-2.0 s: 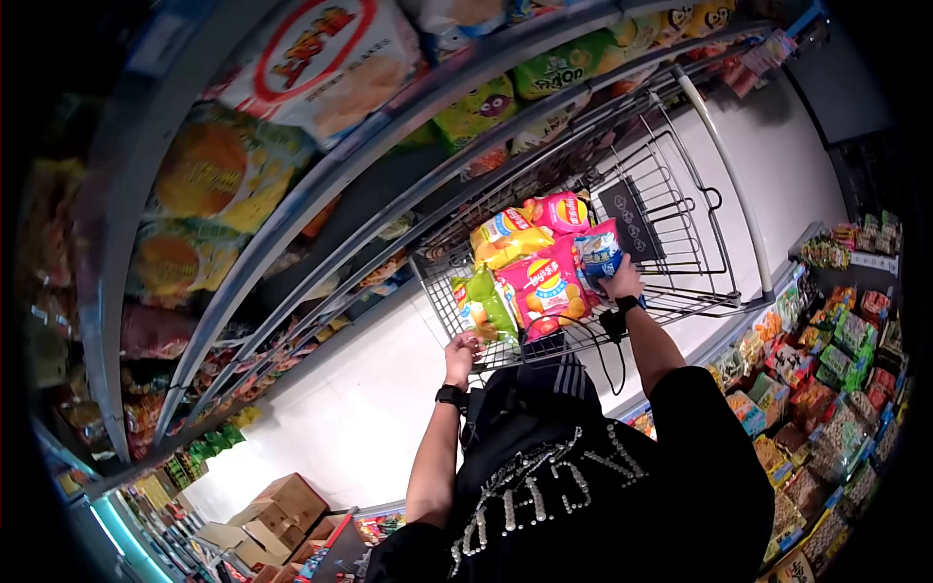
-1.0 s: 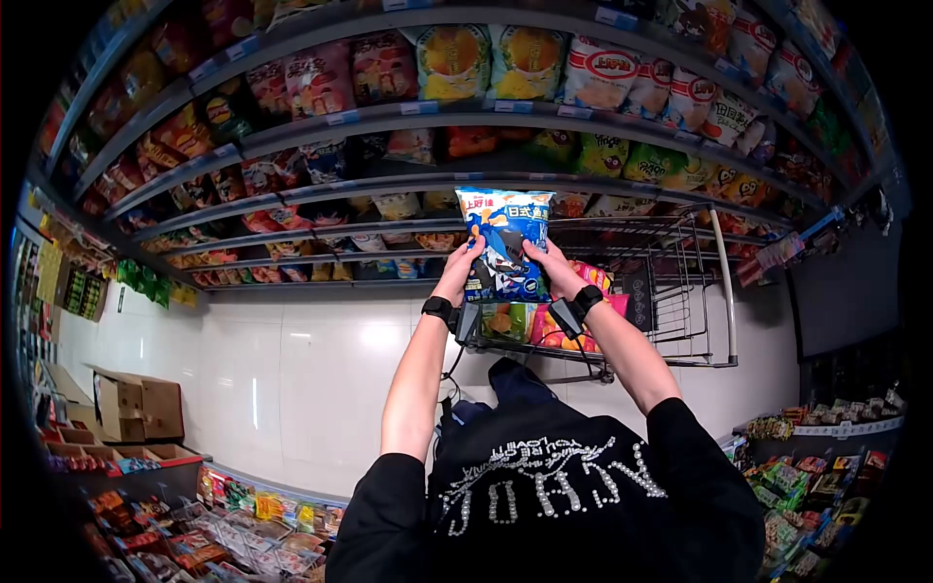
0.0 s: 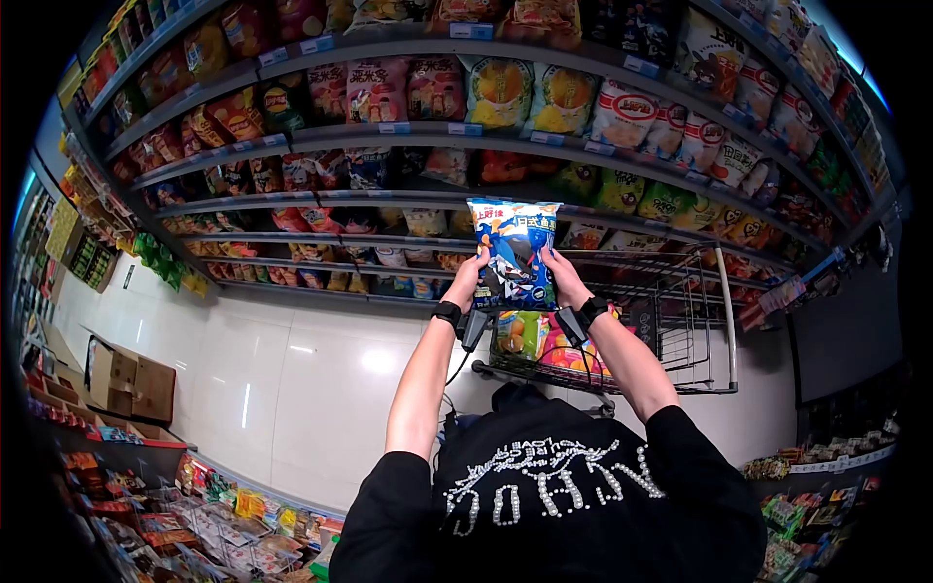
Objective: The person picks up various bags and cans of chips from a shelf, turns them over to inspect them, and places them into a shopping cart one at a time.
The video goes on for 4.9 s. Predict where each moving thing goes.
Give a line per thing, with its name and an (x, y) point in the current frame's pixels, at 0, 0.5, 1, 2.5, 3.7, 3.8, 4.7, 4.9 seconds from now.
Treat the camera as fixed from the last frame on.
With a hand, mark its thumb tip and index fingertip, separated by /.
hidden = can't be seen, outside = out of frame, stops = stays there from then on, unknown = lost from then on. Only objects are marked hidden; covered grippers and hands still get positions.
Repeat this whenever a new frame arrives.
blue Oishi snack bag: (515, 252) (515, 257) (513, 256) (663, 21) hidden hidden hidden hidden
wire shopping cart: (611, 316) (611, 316) (611, 316) (611, 316) (611, 318) (611, 319) (546, 326) (529, 327)
left hand: (487, 244)/(501, 254) (488, 248)/(500, 256) (487, 247)/(501, 256) (657, 30)/outside (452, 321)/(454, 316) (443, 328)/(446, 322) (441, 352)/(445, 347) (432, 352)/(435, 349)
right hand: (545, 242)/(533, 247) (546, 245)/(535, 250) (545, 243)/(535, 249) (682, 62)/(681, 32) (617, 356)/(619, 346) (612, 356)/(610, 350) (561, 354)/(561, 356) (534, 355)/(534, 358)

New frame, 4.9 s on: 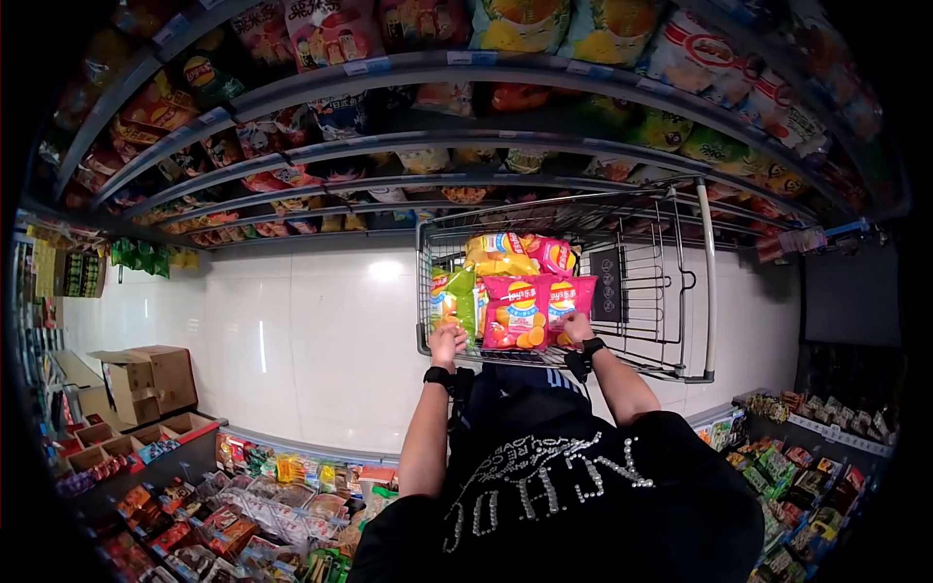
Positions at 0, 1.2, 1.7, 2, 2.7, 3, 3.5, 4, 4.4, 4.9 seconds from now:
pink Lay's chip bag with blue band: (516, 312) (406, 255) (257, 293) (248, 305) (233, 319) (223, 285) (48, 167) hidden hidden hidden
wire shopping cart: (557, 283) (507, 263) stops
left hand: (453, 327)/(455, 320) (351, 273)/(355, 263) (263, 264)/(279, 251) (245, 273)/(267, 263) (234, 278)/(260, 273) (221, 254)/(242, 249) (71, 120)/(84, 104) unknown
right hand: (562, 314)/(562, 315) (429, 265)/(447, 246) (318, 255)/(318, 247) (323, 264)/(320, 257) (291, 279)/(291, 272) (282, 235)/(284, 229) (100, 131)/(86, 71) unknown

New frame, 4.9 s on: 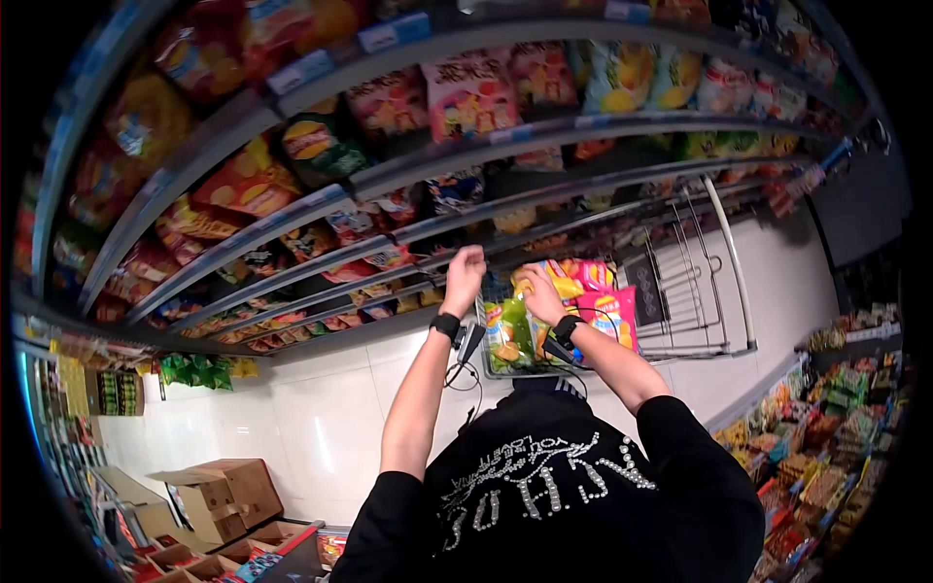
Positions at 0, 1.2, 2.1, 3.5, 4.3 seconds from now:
pink Lay's chip bag with blue band: (608, 316) (594, 317) (551, 290) (315, 285) (171, 7)
wire shopping cart: (609, 291) (599, 308) (573, 362) stops
left hand: (482, 260)/(482, 246) (488, 333)/(483, 328) (479, 318)/(472, 299) (287, 317)/(237, 262) (162, 65)/(118, 36)
right hand: (529, 286)/(521, 275) (598, 323)/(614, 315) (582, 302)/(586, 300) (374, 318)/(363, 242) unknown

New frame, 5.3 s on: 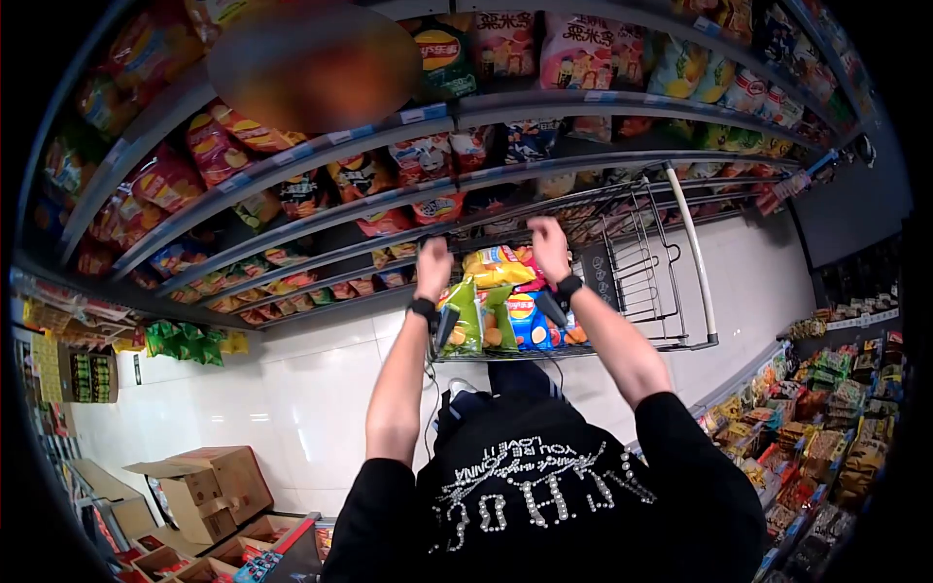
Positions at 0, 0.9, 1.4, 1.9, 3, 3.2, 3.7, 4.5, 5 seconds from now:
pink Lay's chip bag with black top: hidden (539, 277) (545, 288) (532, 297) (295, 232) (295, 226) (274, 214) (124, 29) (148, 13)
wire shopping cart: (569, 280) (553, 286) (560, 287) (552, 287) (471, 305) stops
left hand: (448, 251)/(445, 241) (431, 329)/(428, 330) (434, 341)/(432, 342) (424, 327)/(420, 319) (248, 240)/(238, 210) (247, 231)/(247, 198) (232, 215)/(234, 190) unknown
right hand: (540, 228)/(532, 222) (552, 277)/(549, 292) (561, 293)/(563, 302) (564, 282)/(566, 281) (320, 227)/(348, 158) (318, 222)/(347, 153) (287, 208)/(312, 140) unknown

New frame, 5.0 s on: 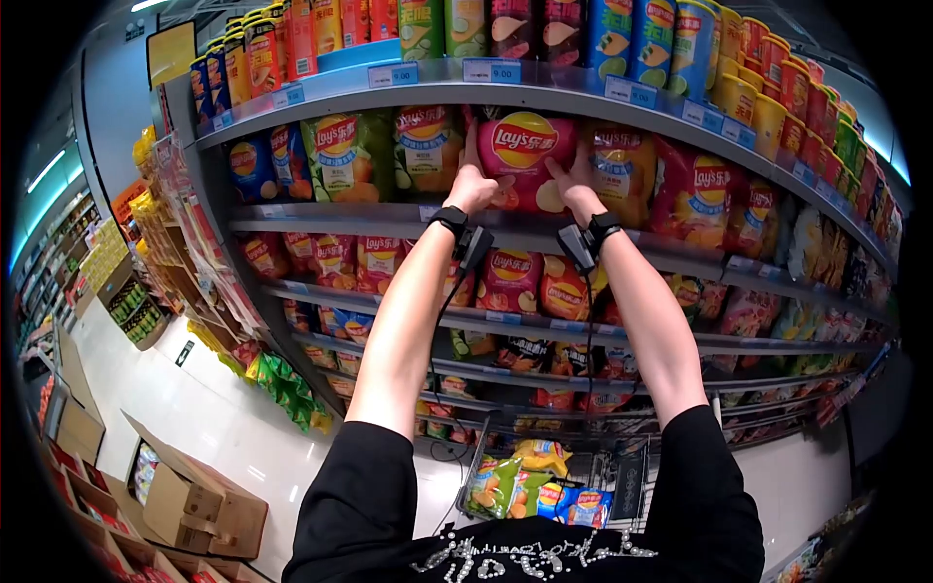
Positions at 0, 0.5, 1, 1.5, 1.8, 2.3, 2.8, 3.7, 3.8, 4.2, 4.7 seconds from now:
yellow Lay's chip bag: (541, 458) (541, 458) (541, 458) (541, 458) (541, 458) (538, 451) (604, 443) (562, 445) (560, 445) (564, 463) (550, 475)
wire shopping cart: (576, 474) (576, 474) (587, 483) (585, 483) (584, 480) (594, 484) stops
left hand: (511, 175)/(474, 116) (484, 263)/(476, 240) (507, 497)/(509, 491) (514, 512)/(517, 503) (509, 512)/(506, 505) (501, 504)/(497, 504) (504, 488)/(505, 483) (524, 448)/(531, 441) (522, 453)/(526, 443) (526, 485)/(519, 469) (524, 468)/(531, 466)
right hand: (546, 156)/(578, 129) (566, 294)/(566, 275) (596, 494)/(592, 487) (610, 495)/(606, 490) (586, 482)/(583, 481) (563, 458)/(560, 462) (616, 439)/(615, 439) (588, 444)/(588, 431) (589, 441)/(592, 430) (583, 461)/(587, 449) (591, 458)/(576, 455)

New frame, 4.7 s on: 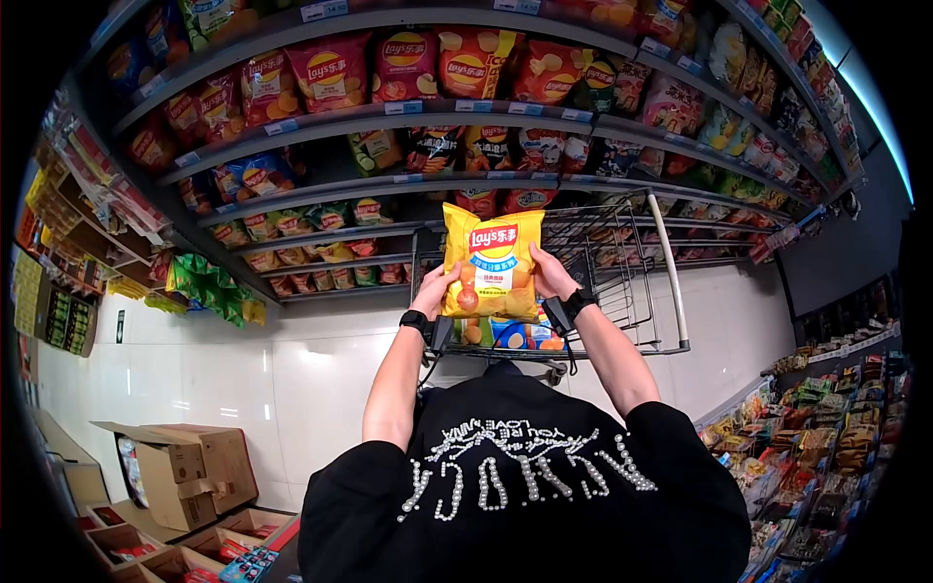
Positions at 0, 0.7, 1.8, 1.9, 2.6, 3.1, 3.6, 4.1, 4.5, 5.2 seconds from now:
yellow Lay's chip bag: (491, 262) (479, 263) (535, 10) outside outside outside outside hidden hidden hidden
wire shopping cart: (545, 284) (545, 284) (545, 284) (545, 284) (545, 284) (545, 284) (545, 284) (541, 294) (537, 307) (528, 304)
left hand: (461, 260)/(467, 259) (440, 258)/(448, 256) (501, 8)/outside outside outside outside (468, 44)/(470, 21) (430, 321)/(433, 316) (440, 331)/(439, 326) (428, 330)/(425, 328)
right hand: (531, 239)/(514, 240) (517, 236)/(501, 239) (570, 69)/(608, 19) (576, 44)/outside outside (548, 4)/(555, 4) (543, 80)/(555, 52) (514, 307)/(512, 298) (493, 323)/(491, 322) (458, 308)/(463, 302)

